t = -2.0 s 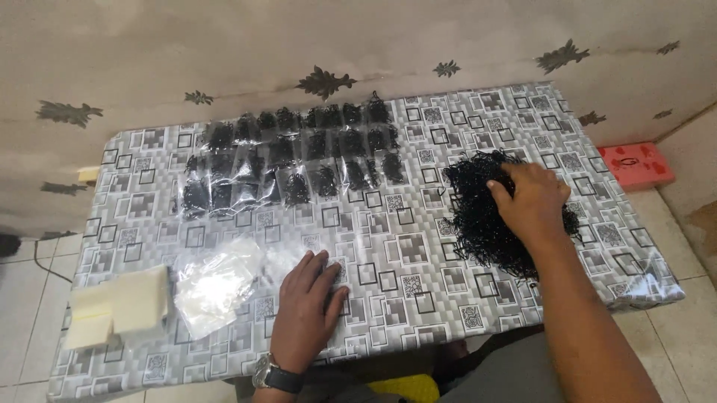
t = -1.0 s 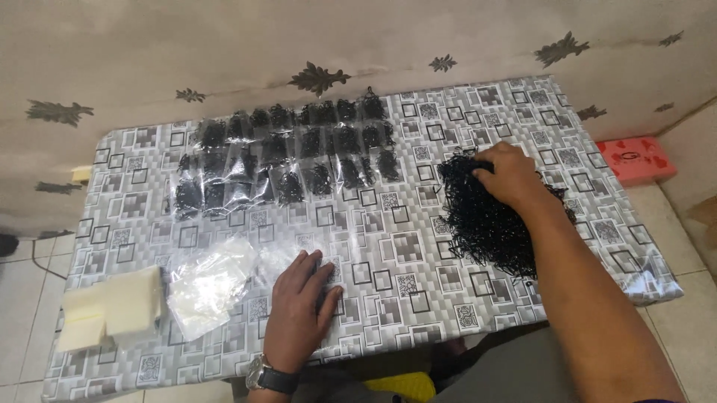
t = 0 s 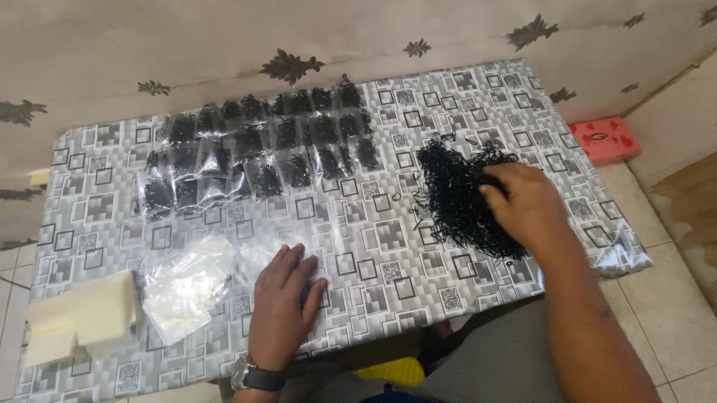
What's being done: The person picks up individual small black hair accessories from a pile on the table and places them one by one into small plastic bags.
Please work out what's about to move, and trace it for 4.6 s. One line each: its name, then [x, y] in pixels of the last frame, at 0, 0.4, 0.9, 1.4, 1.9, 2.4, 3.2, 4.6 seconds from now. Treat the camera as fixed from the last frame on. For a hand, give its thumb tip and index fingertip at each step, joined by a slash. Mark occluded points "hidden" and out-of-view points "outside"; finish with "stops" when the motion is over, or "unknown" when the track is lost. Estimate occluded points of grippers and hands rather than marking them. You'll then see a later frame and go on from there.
left hand: [323, 284]/[316, 261] [322, 284]/[315, 262] [321, 286]/[316, 262] [322, 285]/[316, 261] [323, 286]/[316, 262] [322, 285]/[316, 261] [322, 285]/[315, 261] [176, 294]/[171, 283]
right hand: [483, 190]/[487, 168] [390, 233]/[390, 201] [500, 255]/[518, 226] [504, 200]/[505, 184] [487, 175]/[491, 155] [509, 255]/[509, 253] [478, 198]/[482, 191] [465, 234]/[480, 212]

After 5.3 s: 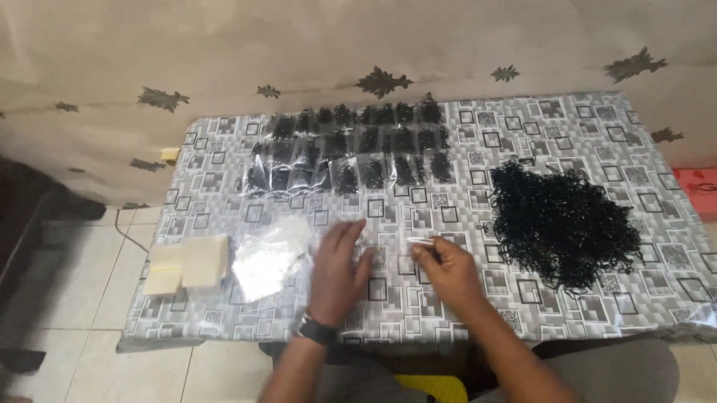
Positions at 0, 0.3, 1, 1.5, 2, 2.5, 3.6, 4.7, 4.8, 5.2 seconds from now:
small clear plastic bag: [414, 245] [417, 246] [423, 234] [424, 235] [418, 234] [437, 233] [432, 221] [442, 227] [441, 225] [435, 225]
small black hair tie: hidden hidden hidden hidden hidden hidden hidden [465, 211] [440, 224] [434, 224]
left hand: [375, 250]/[365, 220] [329, 247]/[321, 228] [419, 227]/[418, 226] [411, 226]/[414, 228] [425, 255]/[420, 208] [448, 248]/[449, 208] [448, 233]/[432, 197] [458, 241]/[447, 203] [457, 239]/[445, 202] [451, 235]/[435, 199]
right hand: [410, 252]/[410, 254] [415, 253]/[413, 256] [428, 232]/[437, 231] [434, 235]/[437, 237] [430, 245]/[418, 232] [468, 243]/[448, 223] [525, 207]/[524, 205] [477, 216]/[471, 215] [483, 214]/[476, 210] [503, 221]/[499, 207]

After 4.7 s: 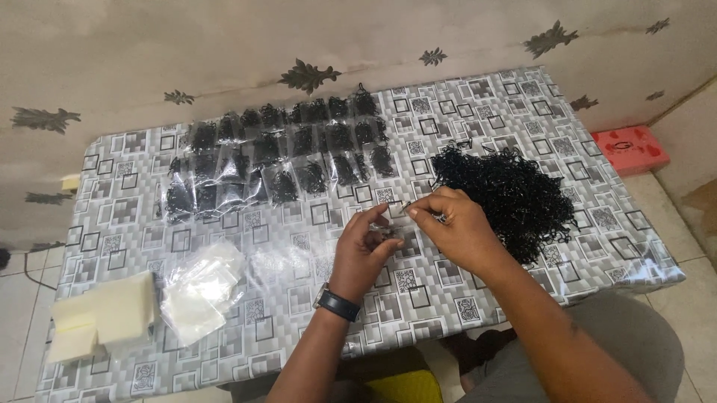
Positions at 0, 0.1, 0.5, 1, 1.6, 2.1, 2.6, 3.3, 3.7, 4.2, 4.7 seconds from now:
small black hair tie: [403, 210] [381, 226] [376, 227] [386, 231] hidden hidden hidden hidden hidden hidden hidden
small black hair tie: hidden hidden hidden hidden hidden hidden [443, 196] [410, 219] hidden hidden hidden
left hand: [401, 242]/[385, 204] [400, 240]/[383, 202] [394, 237]/[373, 201] [402, 242]/[383, 203] [400, 240]/[381, 203] [398, 239]/[377, 204] [400, 240]/[380, 202] [411, 248]/[395, 209] [403, 247]/[387, 209] [381, 228]/[373, 212] [397, 238]/[388, 213]
right hand: [415, 214]/[410, 214] [422, 211]/[415, 208] [445, 212]/[439, 198] [441, 201]/[439, 193] [437, 198]/[428, 193] [462, 199]/[467, 179] [446, 200]/[445, 194] [423, 217]/[416, 211] [425, 214]/[410, 212] [446, 215]/[440, 212] [415, 214]/[414, 203]

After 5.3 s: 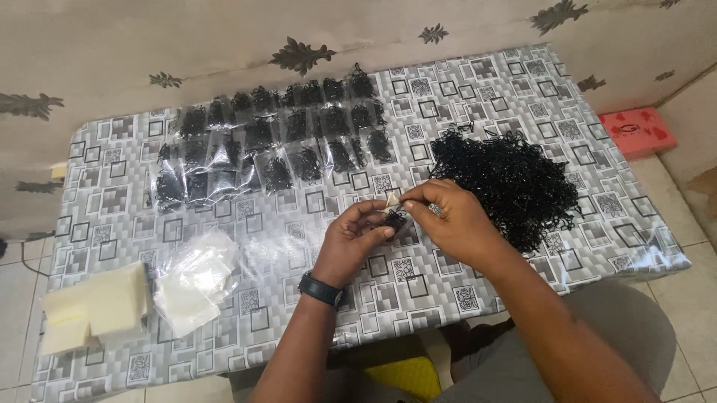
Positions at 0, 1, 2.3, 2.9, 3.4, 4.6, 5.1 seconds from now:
small clear plastic bag: [391, 218] [366, 217] [365, 226] [367, 217] [368, 218] [375, 226] [377, 224]
left hand: [390, 231]/[382, 203] [385, 229]/[372, 193] [387, 247]/[381, 204] [374, 227]/[375, 200] [381, 237]/[374, 203] [392, 251]/[388, 210] [393, 251]/[389, 206]
right hand: [411, 205]/[402, 202] [416, 226]/[418, 207] [390, 214]/[384, 212] [421, 197]/[405, 177] [435, 217]/[438, 201] [398, 218]/[382, 207] [405, 210]/[379, 201]

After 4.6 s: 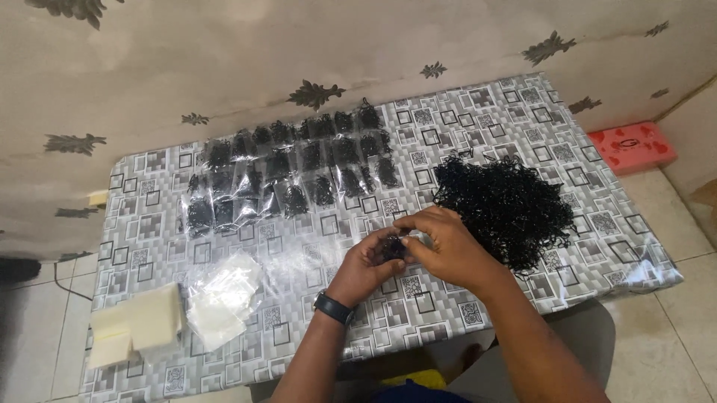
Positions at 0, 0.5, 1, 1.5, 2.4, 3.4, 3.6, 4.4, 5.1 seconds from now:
small clear plastic bag: [391, 247] [393, 246] [381, 236] [309, 196] [203, 187] [198, 215] stops
left hand: [406, 269]/[401, 231] [408, 269]/[403, 228] [382, 242]/[382, 222] [313, 195]/[313, 187] [214, 182]/[190, 168] [233, 296]/[214, 279] [219, 294]/[212, 277] [226, 301]/[213, 271] [212, 305]/[206, 274]
right hand: [411, 240]/[397, 230] [418, 232]/[394, 225] [413, 251]/[409, 232] [414, 250]/[416, 230] [410, 245]/[414, 228] [433, 227]/[442, 206] [440, 239]/[445, 219] [433, 244]/[437, 227] [470, 256]/[451, 235]

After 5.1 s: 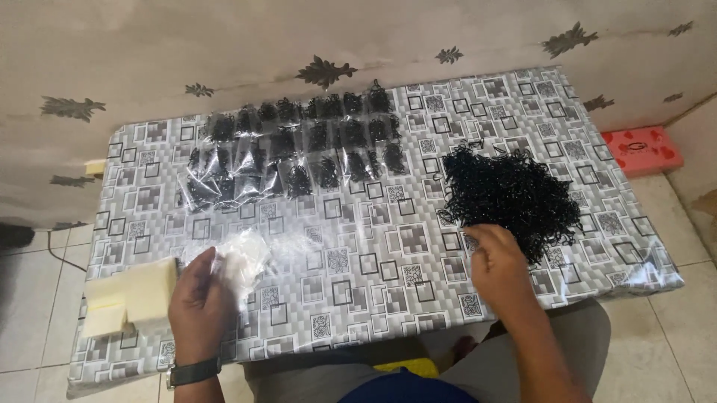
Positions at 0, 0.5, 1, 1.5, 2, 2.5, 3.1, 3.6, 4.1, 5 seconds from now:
small clear plastic bag: [233, 266] [300, 243] [392, 256] [382, 252] [398, 243] [390, 254] [390, 257] [405, 252] [379, 228] [391, 228]
left hand: [218, 284]/[212, 252] [298, 253]/[277, 223] [386, 246]/[383, 235] [377, 236]/[378, 232] [384, 241]/[385, 235] [379, 245]/[379, 243] [379, 247]/[394, 232] [398, 258]/[402, 229] [396, 236]/[378, 201] [401, 243]/[385, 205]
right hand: [483, 251]/[465, 229] [405, 257]/[405, 226] [403, 237]/[397, 247] [389, 253]/[390, 245] [415, 237]/[417, 226] [397, 251]/[401, 243] [394, 258]/[388, 252] [413, 260]/[396, 251] [458, 217]/[474, 197] [415, 221]/[409, 215]

